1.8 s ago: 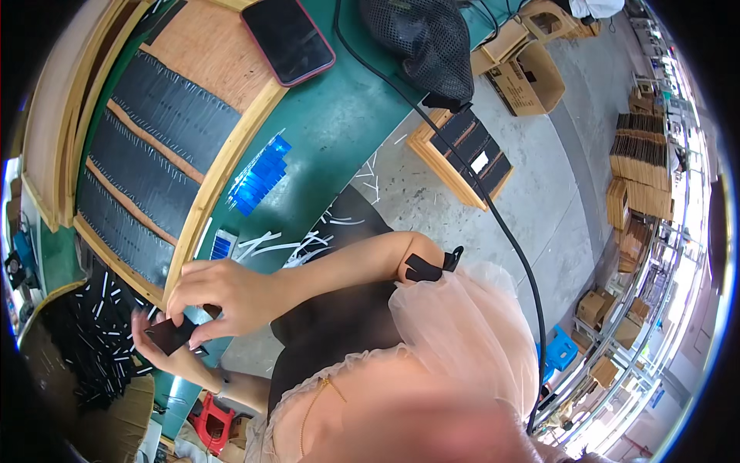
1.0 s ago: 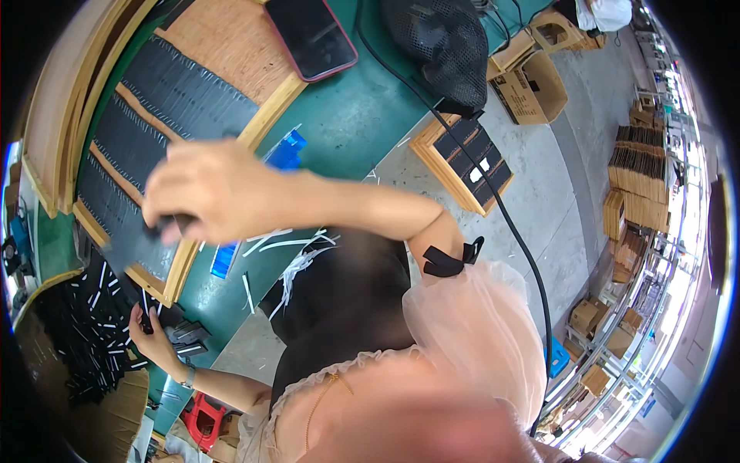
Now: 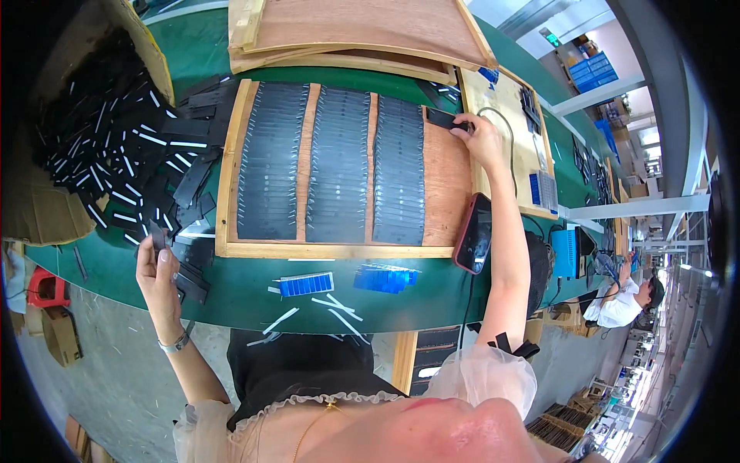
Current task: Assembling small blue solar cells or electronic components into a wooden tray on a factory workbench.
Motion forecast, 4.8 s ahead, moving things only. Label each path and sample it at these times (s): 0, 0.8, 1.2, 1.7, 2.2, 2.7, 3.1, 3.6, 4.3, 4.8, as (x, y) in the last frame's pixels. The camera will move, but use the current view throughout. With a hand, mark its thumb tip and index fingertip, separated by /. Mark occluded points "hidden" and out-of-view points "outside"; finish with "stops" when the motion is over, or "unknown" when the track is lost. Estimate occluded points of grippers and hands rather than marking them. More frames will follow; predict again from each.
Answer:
black rectangular backing plate: (158, 240) (187, 244) (272, 253) (275, 285) (298, 333) (236, 311) (229, 310) (260, 312) (283, 303) (285, 301)
blue solar cell strip: (305, 285) (305, 285) (305, 285) (305, 285) (305, 285) (305, 285) (304, 284) (299, 290) (291, 314) (291, 314)
small green-handled blade tool: hidden hidden (330, 230) (309, 297) (326, 303) (340, 308) (341, 294) (342, 298) (346, 323) (345, 324)
white adhesive liner strip: hidden hidden (273, 253) (272, 311) hidden hidden hidden hidden hidden hidden
left hand: (162, 248)/(161, 232) (206, 259)/(215, 235) (254, 258)/(288, 228) (258, 286)/(279, 265) (281, 326)/(290, 327) (234, 323)/(210, 283) (219, 317)/(212, 278) (264, 328)/(249, 298) (286, 331)/(267, 297) (286, 330)/(267, 296)
right hand: (456, 131)/(459, 120) (448, 132)/(454, 117) (300, 219)/(294, 202) (280, 300)/(295, 291) (318, 325)/(320, 329) (312, 299)/(313, 266) (316, 291)/(310, 258) (312, 299)/(311, 263) (309, 324)/(308, 291) (309, 324)/(305, 293)

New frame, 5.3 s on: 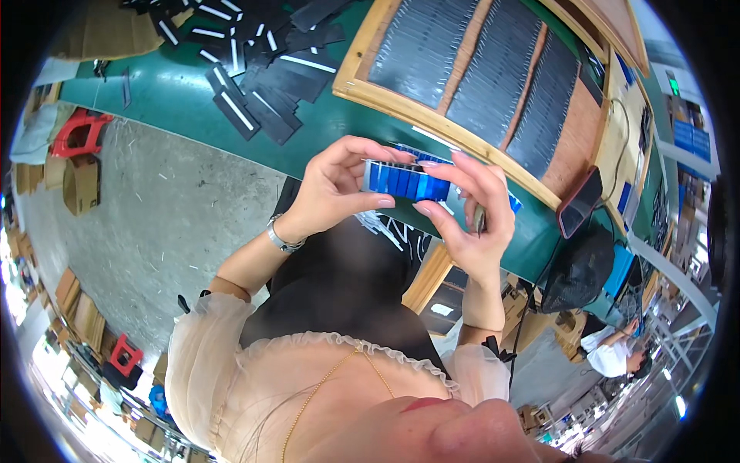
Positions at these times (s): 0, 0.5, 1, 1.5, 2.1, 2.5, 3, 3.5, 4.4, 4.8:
black rectangular backing plate: (405, 172) (410, 176) (408, 174) (410, 178) (410, 184) (411, 187) (412, 190) (413, 182) (413, 181) (416, 177)
blue solar cell strip: (407, 183) (409, 184) (409, 181) (415, 185) (412, 190) (414, 198) (416, 193) (418, 185) (418, 182) (419, 177)
small green-handled blade tool: (478, 219) (480, 219) (477, 216) (483, 226) (489, 220) (481, 221) (482, 220) (429, 238) (442, 238) (473, 206)
left hand: (387, 205)/(388, 156) (389, 207)/(389, 158) (389, 206)/(389, 156) (364, 152)/(374, 160) (370, 172)/(385, 162) (370, 175)/(385, 165) (373, 176)/(386, 165) (377, 172)/(389, 158) stops
right hand: (421, 203)/(454, 149) (419, 207)/(454, 152) (420, 208)/(451, 151) (432, 205)/(458, 161) (456, 203)/(465, 170) (466, 198)/(460, 193) (474, 189)/(465, 185) (407, 211)/(408, 199) (433, 217)/(452, 185) (422, 178)/(508, 137)

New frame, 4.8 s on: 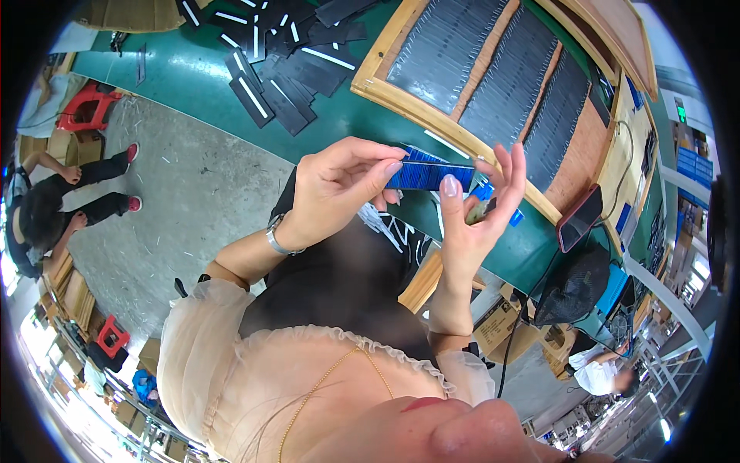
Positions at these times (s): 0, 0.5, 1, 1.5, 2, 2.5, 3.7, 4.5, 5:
black rectangular backing plate: (429, 175) (423, 168) (419, 178) (511, 188) (600, 113) (600, 109) stops
black rectangular backing plate: hidden hidden hidden hidden (311, 70) (300, 49) (313, 98) (350, 140) (392, 162)
blue solar cell strip: (429, 177) (422, 169) (420, 182) (511, 191) hidden hidden hidden hidden hidden
blue solar cell strip: (425, 156) (425, 156) (425, 156) (425, 156) (425, 156) (425, 156) (425, 156) (431, 154) (404, 163)
small green-handled blade tool: (479, 210) (498, 194) (472, 226) (534, 226) hidden hidden hidden (463, 199) (475, 226)
left hand: (391, 171)/(399, 154) (386, 156)/(395, 144) (386, 156)/(369, 117) (364, 117)/(372, 93) (301, 81)/(316, 56) (294, 60)/(288, 17) (299, 91)/(300, 53) (341, 144)/(349, 107) (385, 183)/(395, 141)
right hand: (431, 178)/(517, 146) (456, 163)/(463, 159) (455, 197)/(450, 194) (484, 189)/(524, 181) (599, 129)/(608, 123) (598, 121)/(606, 115) (397, 236)/(394, 222) (429, 176)/(442, 146) (421, 200)/(445, 169)

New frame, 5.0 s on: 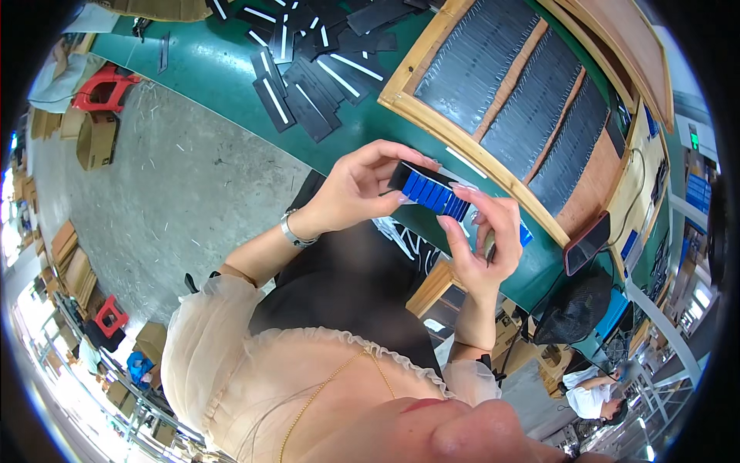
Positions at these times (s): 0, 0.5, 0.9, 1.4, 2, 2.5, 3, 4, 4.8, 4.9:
black rectangular backing plate: (414, 179) (431, 183) (441, 190) (441, 190) (443, 199) (435, 203) (433, 213) (448, 206) (447, 196) (447, 196)
blue solar cell strip: (436, 196) (435, 194) (442, 200) (442, 199) (443, 205) (435, 212) (434, 215) (448, 208) (449, 199) (449, 199)
small green-handled blade tool: (488, 249) (492, 245) (498, 246) (497, 246) (495, 258) (489, 260) (496, 251) (454, 256) (509, 232) (506, 233)
left hand: (406, 199)/(419, 159) (413, 208)/(427, 165) (415, 210)/(430, 168) (417, 212)/(430, 169) (406, 178)/(422, 166) (408, 176)/(416, 175) (403, 180)/(413, 180) (414, 187)/(421, 180) (417, 186)/(426, 176) (412, 180)/(420, 172)
right hand: (439, 219)/(465, 192) (440, 218)/(476, 185) (440, 220)/(487, 185) (442, 219)/(486, 184) (451, 225)/(486, 190) (447, 232)/(477, 196) (480, 228)/(476, 219) (440, 226)/(435, 217) (475, 200)/(513, 183) (477, 198)/(491, 190)

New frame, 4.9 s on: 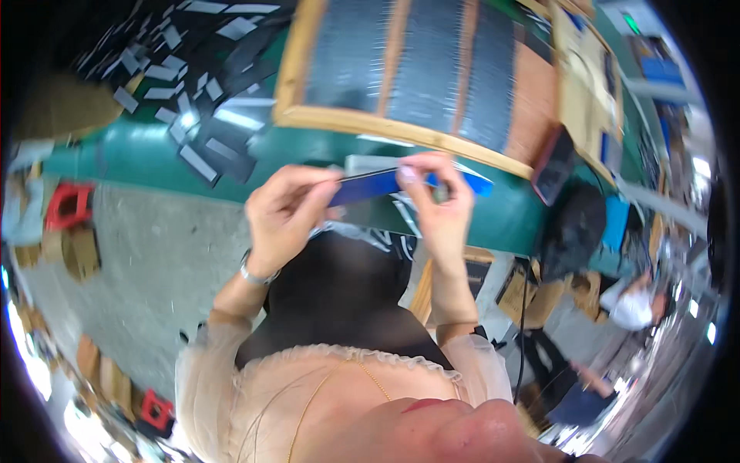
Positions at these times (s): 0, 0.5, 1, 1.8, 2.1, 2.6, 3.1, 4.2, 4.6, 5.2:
black rectangular backing plate: (368, 185) (339, 181) (371, 203) (532, 49) stops
blue solar cell strip: (368, 188) (346, 184) (378, 204) hidden hidden hidden hidden hidden hidden hidden
small green-handled blade tool: (441, 193) (422, 210) hidden hidden hidden hidden hidden hidden hidden hidden
left hand: (323, 187)/(327, 176) (297, 161)/(279, 135) (357, 169)/(368, 155) (291, 185)/(290, 181) (295, 182)/(294, 177) (298, 182)/(298, 178) (395, 84)/(426, 54) (490, 30)/(503, 31) (494, 33)/(499, 31) (487, 31)/(500, 31)
right hand: (396, 174)/(406, 159) (394, 189)/(389, 190) (381, 223)/(399, 187) (546, 67)/(548, 57) (543, 64)/(542, 52) (543, 64)/(542, 51) (563, 82)/(563, 63) (517, 62)/(514, 38) (525, 62)/(513, 35) (533, 62)/(512, 34)

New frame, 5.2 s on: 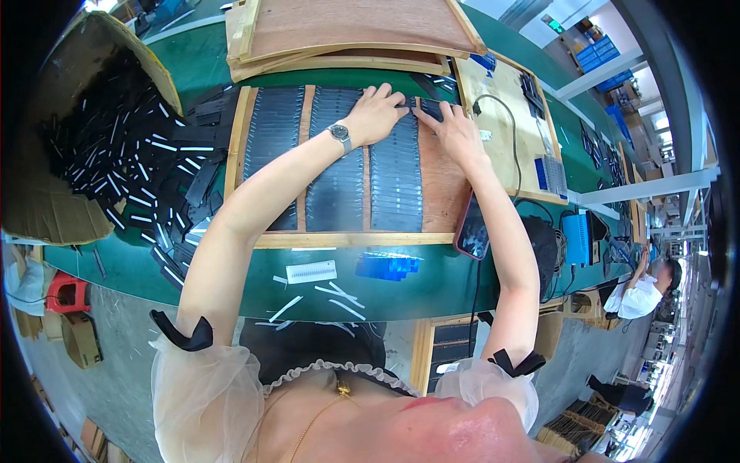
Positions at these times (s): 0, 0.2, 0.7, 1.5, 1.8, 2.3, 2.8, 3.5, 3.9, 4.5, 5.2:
small green-handled blade tool: hidden hidden (414, 375) (404, 293) (427, 294) hidden hidden hidden hidden hidden hidden
bunch of white paper strips: (340, 296) (340, 296) (345, 294) (354, 317) (341, 321) (341, 321) hidden hidden hidden hidden hidden
stack of solar cell strips: (549, 175) (549, 175) (549, 175) (549, 175) (549, 175) (549, 175) (545, 170) (545, 168) (547, 167) (545, 166) (299, 301)
left hand: (393, 114)/(406, 108) (387, 114)/(403, 105) (322, 328)/(345, 308) (310, 340)/(325, 336) (258, 310)/(267, 307) (304, 300)/(315, 296) (302, 304)/(309, 288) (301, 303)/(307, 287) (302, 304)/(308, 290) (302, 303)/(309, 290) (301, 329)/(274, 277)
right hand: (443, 126)/(417, 107) (446, 124)/(430, 106) (415, 420)/(434, 431) (396, 288)/(396, 279) (424, 279)/(427, 269) (556, 158)/(560, 157) (544, 172)/(551, 170) (544, 171)/(547, 169) (543, 172)/(545, 171) (543, 174)/(546, 173) (326, 304)/(314, 295)

